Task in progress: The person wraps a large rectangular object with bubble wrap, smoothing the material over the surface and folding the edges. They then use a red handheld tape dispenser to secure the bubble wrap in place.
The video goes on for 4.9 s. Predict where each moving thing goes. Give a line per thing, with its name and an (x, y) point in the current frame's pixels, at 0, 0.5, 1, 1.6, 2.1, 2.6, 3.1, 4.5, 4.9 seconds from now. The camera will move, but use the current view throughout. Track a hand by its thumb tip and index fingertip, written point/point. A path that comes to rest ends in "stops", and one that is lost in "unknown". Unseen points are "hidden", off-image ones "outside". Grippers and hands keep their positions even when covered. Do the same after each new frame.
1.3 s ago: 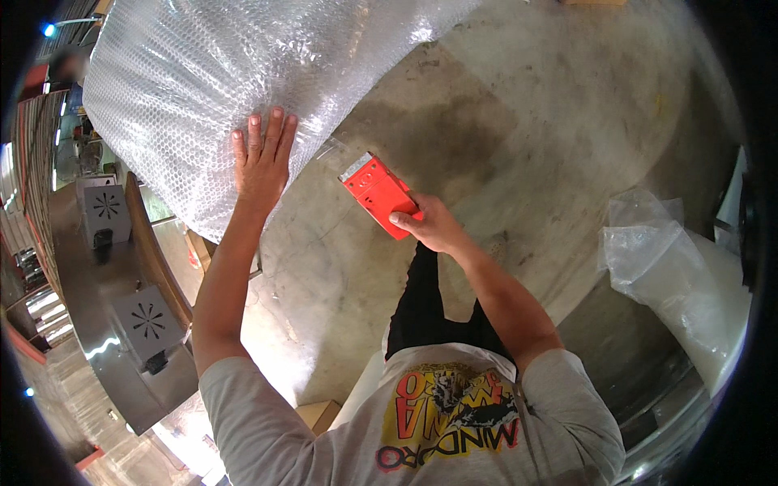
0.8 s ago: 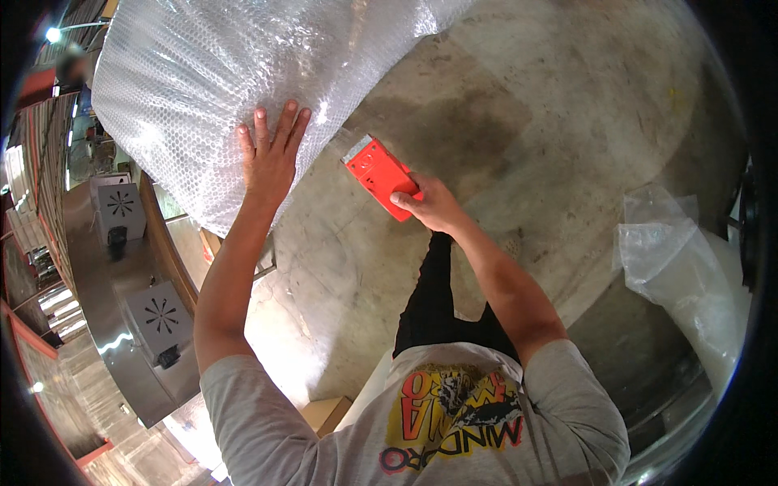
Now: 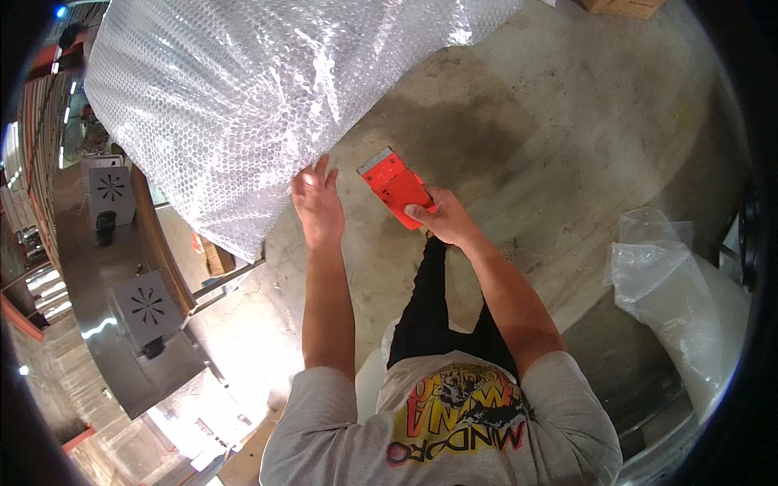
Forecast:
red tape dispenser: (397, 188) (390, 171) (410, 187) (403, 164) (399, 161) (402, 168) (396, 164) (498, 231) (537, 255)
large bubble wrap sheet: (255, 97) (265, 117) (273, 129) (285, 108) (281, 79) (277, 83) (271, 56) (300, 92) (303, 82)
left hand: (306, 178)/(309, 162) (313, 125)/(311, 124) (312, 128)/(310, 125) (333, 131)/(332, 130) (331, 125)/(326, 124) (376, 163)/(367, 163) (324, 155)/(349, 128) (344, 158)/(368, 126) (324, 138)/(333, 104)
right hand: (407, 209)/(409, 199) (403, 190)/(404, 180) (416, 197)/(416, 188) (411, 175)/(415, 175) (404, 171)/(410, 174) (407, 178)/(412, 182) (403, 178)/(408, 180) (493, 230)/(507, 239) (533, 261)/(543, 271)

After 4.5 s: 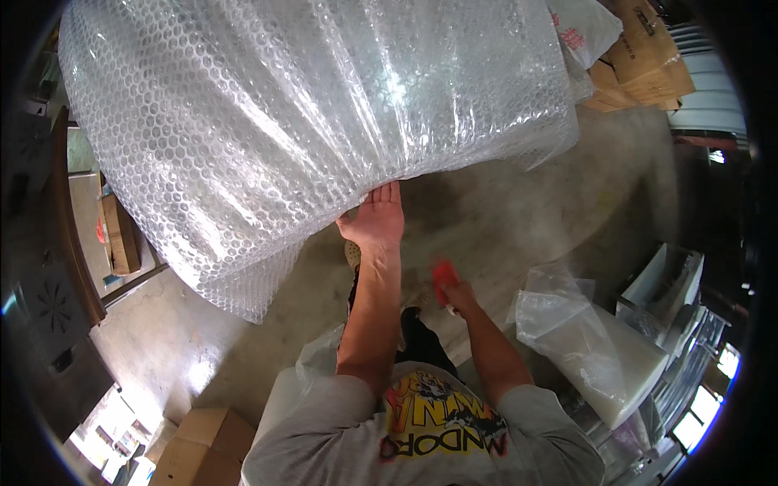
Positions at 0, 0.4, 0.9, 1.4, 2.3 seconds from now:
red tape dispenser: (445, 283) (475, 305) (454, 284) (514, 211) hidden
large bubble wrap sheet: (304, 109) (312, 99) (327, 61) (288, 9) (118, 21)
left hand: (340, 203)/(369, 174) (330, 179)/(350, 144) (333, 226)/(356, 220) (221, 241)/(217, 232) (150, 210)/(154, 204)
right hand: (442, 283)/(450, 290) (473, 310)/(478, 318) (454, 296)/(458, 288) (505, 245)/(503, 232) unknown

